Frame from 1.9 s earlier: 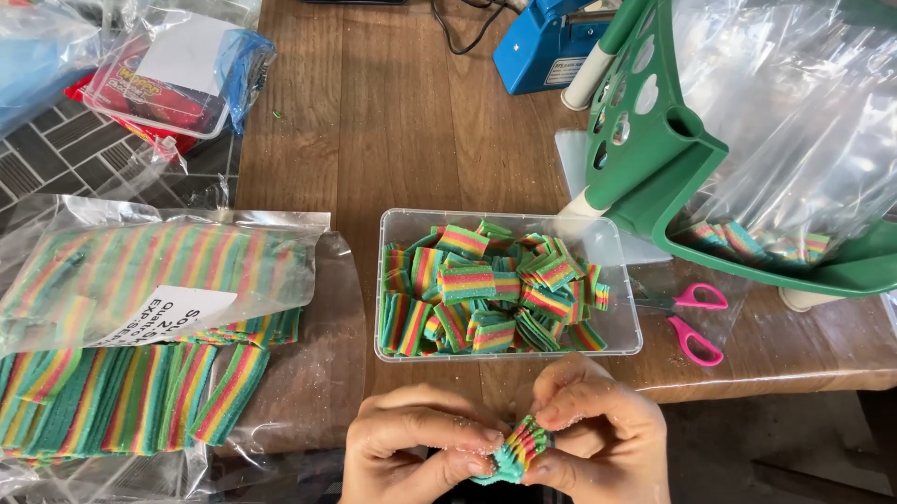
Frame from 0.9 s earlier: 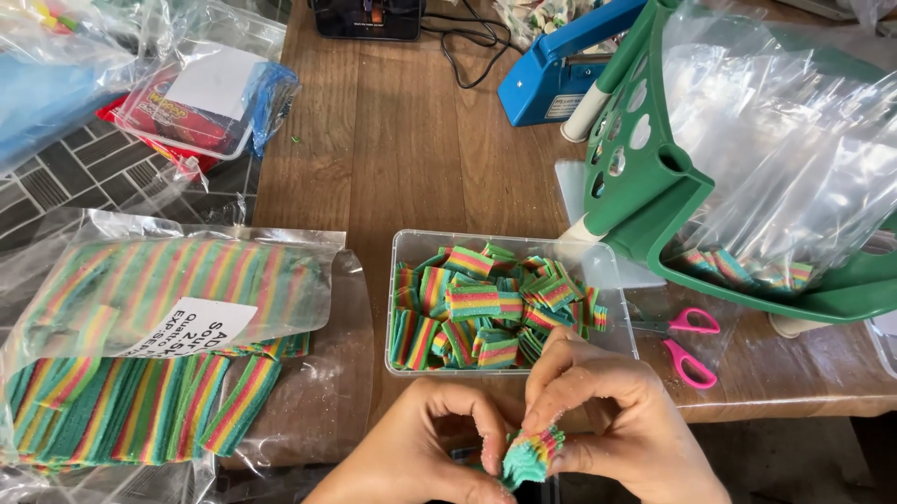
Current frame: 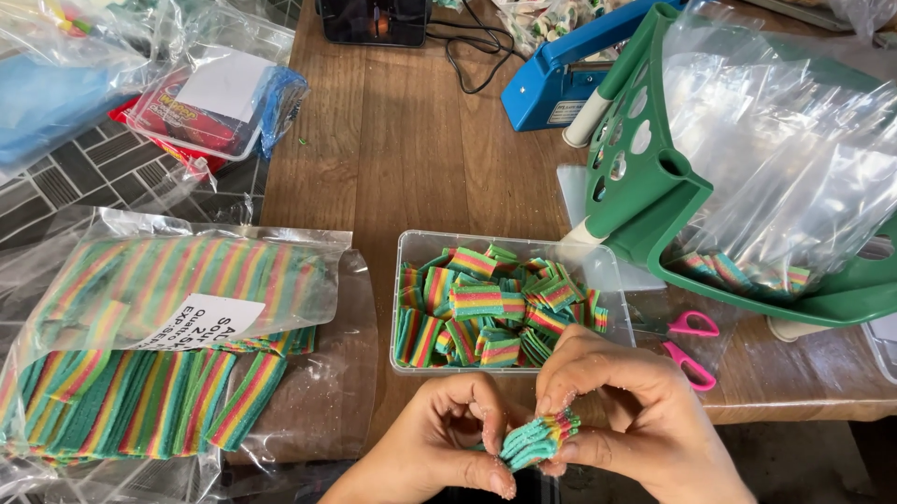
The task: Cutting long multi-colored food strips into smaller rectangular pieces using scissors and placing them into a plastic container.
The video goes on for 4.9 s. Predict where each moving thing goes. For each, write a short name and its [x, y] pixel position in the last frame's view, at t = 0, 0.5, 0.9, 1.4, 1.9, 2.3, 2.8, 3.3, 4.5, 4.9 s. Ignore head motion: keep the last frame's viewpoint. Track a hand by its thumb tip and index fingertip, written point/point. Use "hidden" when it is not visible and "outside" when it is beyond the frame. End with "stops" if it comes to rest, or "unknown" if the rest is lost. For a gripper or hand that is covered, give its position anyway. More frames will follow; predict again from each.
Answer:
pink-handled scissors: [674, 339] [674, 339] [674, 339] [674, 339] [674, 339] [680, 350] [674, 352] [715, 383] [592, 395] [582, 399]
stack of rainbow candy strips: [538, 440] [531, 401] [521, 383] [516, 373] [536, 377] [493, 357] [485, 349] [482, 341] [522, 356] [531, 361]
left hand: [511, 487]/[489, 447] [506, 458]/[522, 447] [551, 396]/[474, 315] [551, 436]/[496, 328] [525, 435]/[555, 397] [485, 395]/[513, 331] [476, 381]/[511, 317] [473, 378]/[509, 308] [499, 396]/[555, 334] [505, 405]/[568, 340]
right hand: [549, 445]/[550, 424] [557, 407]/[560, 369] [547, 400]/[574, 369] [533, 390]/[557, 364] [553, 371]/[572, 346] [689, 370]/[693, 328] [692, 380]/[703, 346] [719, 411]/[731, 378] [587, 479]/[570, 378] [580, 485]/[557, 382]

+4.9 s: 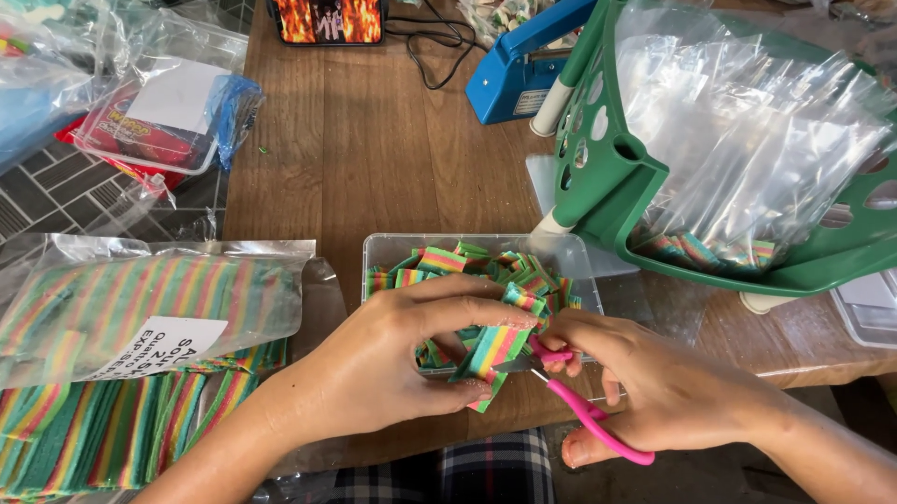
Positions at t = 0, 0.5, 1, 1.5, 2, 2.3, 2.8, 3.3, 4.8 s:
pink-handled scissors: [556, 381] [557, 382] [557, 382] [555, 381] [556, 381] [558, 382] [561, 387] [572, 379] [643, 388]
stack of rainbow candy strips: [500, 347] [501, 349] [503, 349] [502, 347] [503, 349] [502, 349] [497, 358] [494, 360] [469, 310]
left hand: [479, 393]/[534, 324] [480, 398]/[532, 325] [482, 394]/[534, 326] [484, 396]/[537, 326] [485, 396]/[538, 326] [483, 398]/[537, 327] [478, 398]/[530, 338] [481, 388]/[542, 319] [458, 325]/[475, 276]
right hand: [561, 466]/[535, 367] [566, 470]/[540, 377] [563, 468]/[545, 377] [562, 465]/[552, 378] [565, 465]/[559, 379] [563, 463]/[584, 384] [557, 447]/[621, 390] [563, 430]/[626, 396] [547, 334]/[553, 307]

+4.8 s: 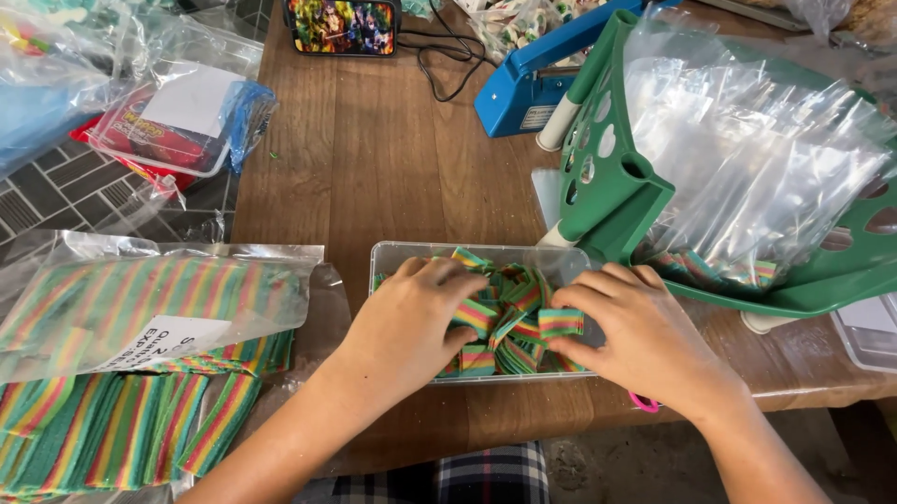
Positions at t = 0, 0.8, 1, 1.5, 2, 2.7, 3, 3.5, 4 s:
pink-handled scissors: [643, 398] [655, 351] stops
clear plastic container of candy pieces: [491, 312] [465, 320] [476, 355] [499, 370] [470, 341] [475, 341] [468, 324] stops
left hand: [463, 331]/[481, 283] [326, 306]/[332, 235] [354, 369]/[362, 273] [423, 449]/[424, 337] [357, 364]/[361, 275] [370, 362]/[388, 280] [424, 404]/[420, 345] [123, 437]/[126, 415] [247, 408]/[227, 409]
right hand: [550, 343]/[556, 316] [617, 347]/[593, 275] [635, 400]/[614, 309] [698, 413]/[673, 309] [652, 362]/[627, 283] [672, 404]/[642, 282] [621, 353]/[615, 292] [594, 379]/[618, 347] [568, 397]/[589, 372]

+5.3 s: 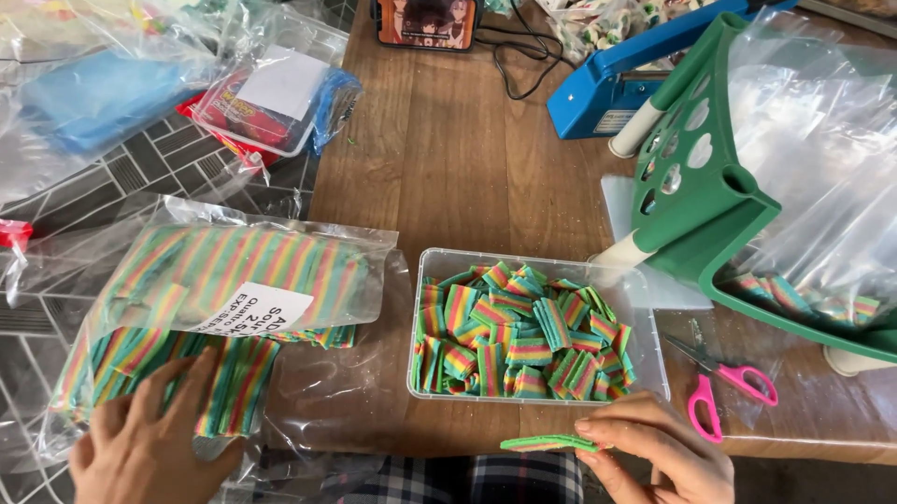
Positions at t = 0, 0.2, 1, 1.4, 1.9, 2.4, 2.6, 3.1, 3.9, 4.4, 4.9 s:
thin stack of rainbow candy strips: [549, 442] [558, 431] [568, 443] [571, 446] [553, 456] [527, 475] [527, 480] [516, 496] [545, 465] [541, 471] [542, 476]
stack of rainbow candy strips: [238, 388] [233, 386] [216, 374] [215, 391] [351, 380] [365, 397] stops
folded rainbow candy strip: hidden hidden hidden hidden [349, 346] [359, 367] stops
left hand: [250, 448]/[209, 343] [241, 442]/[214, 350] [206, 415]/[206, 402] [207, 390]/[233, 352] [335, 403]/[345, 367] [506, 486]/[502, 467] [514, 490]/[510, 444] [507, 476]/[506, 476] [525, 457]/[521, 452] [522, 461]/[523, 462] [523, 468]/[527, 470]
right hand: [575, 443]/[584, 426] [584, 444]/[592, 427] [593, 454]/[606, 439] [596, 455]/[607, 440] [573, 465]/[583, 450] [538, 474]/[534, 458] [536, 458]/[534, 458] [518, 489]/[531, 487] [539, 470]/[558, 466] [535, 475]/[558, 468] [536, 479]/[555, 475]

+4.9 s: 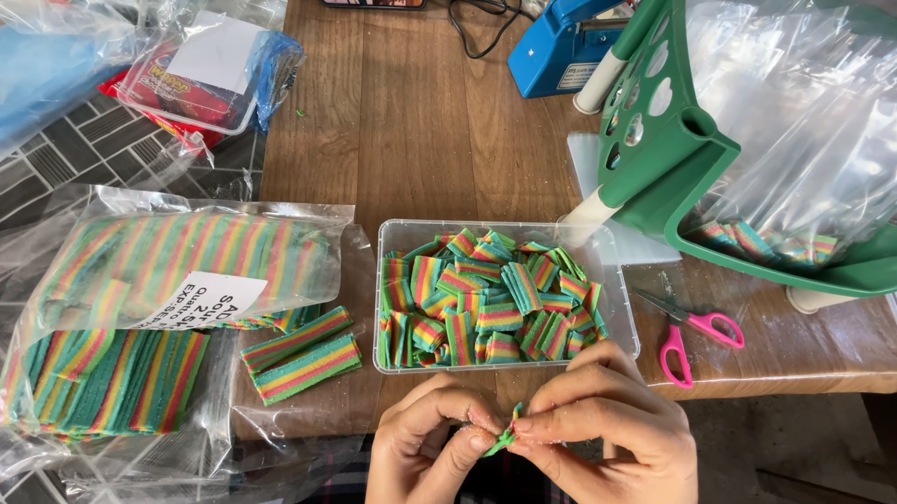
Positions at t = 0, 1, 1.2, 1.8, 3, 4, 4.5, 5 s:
thin stack of rainbow candy strips: [505, 434] [466, 476] [467, 479] [465, 473] [482, 438] [469, 467] [483, 493] [508, 462]
left hand: [491, 428]/[497, 429] [323, 377]/[317, 345] [319, 368]/[324, 349] [310, 361]/[305, 356] [468, 447]/[471, 425] [408, 391]/[413, 390] [435, 401]/[439, 394] [489, 459]/[503, 444]
right hand: [504, 437]/[522, 432] [492, 480]/[490, 487] [489, 471]/[487, 481] [484, 463]/[488, 475] [481, 439]/[497, 430] [506, 487]/[501, 493] outside/[533, 496] [503, 465]/[519, 458]

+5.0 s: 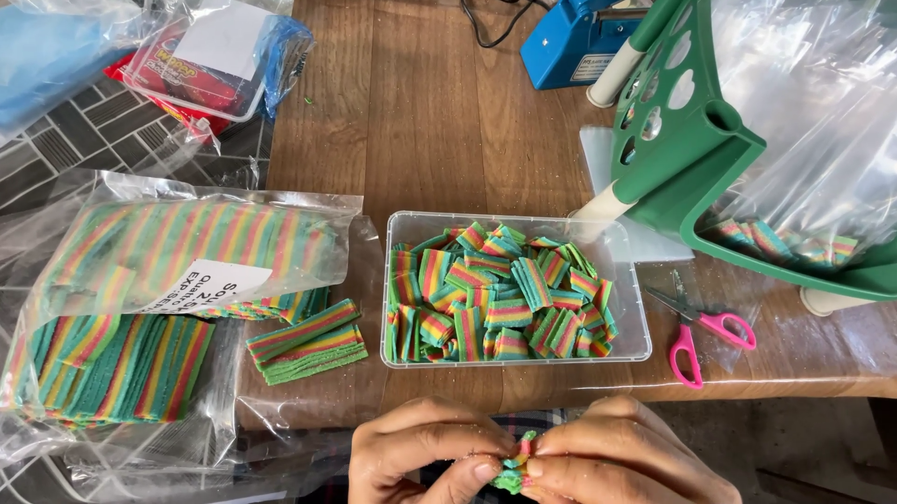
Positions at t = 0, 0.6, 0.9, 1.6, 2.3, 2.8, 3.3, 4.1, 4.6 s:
thin stack of rainbow candy strips: [516, 465] [503, 487] [475, 463] [447, 477] [478, 457] [489, 458] [490, 460] [460, 478] [534, 481]
folded rainbow candy strip: [303, 328] [303, 328] [303, 328] [368, 380] [472, 434] [481, 443] [479, 450] [428, 419] [297, 364]
left hand: [497, 461]/[511, 446] [498, 487]/[509, 471] [338, 380]/[348, 356] [366, 389]/[363, 384] [464, 442]/[485, 409] [478, 465]/[493, 428] [483, 465]/[498, 430] [412, 422]/[415, 421] [275, 356]/[277, 341]
right hand: [512, 468]/[528, 461] [511, 468]/[505, 446] [514, 468]/[503, 478] [478, 469]/[469, 479] [497, 453]/[496, 432] [496, 461]/[503, 440] [497, 454]/[495, 437] [515, 482]/[505, 494] [568, 489]/[572, 480]

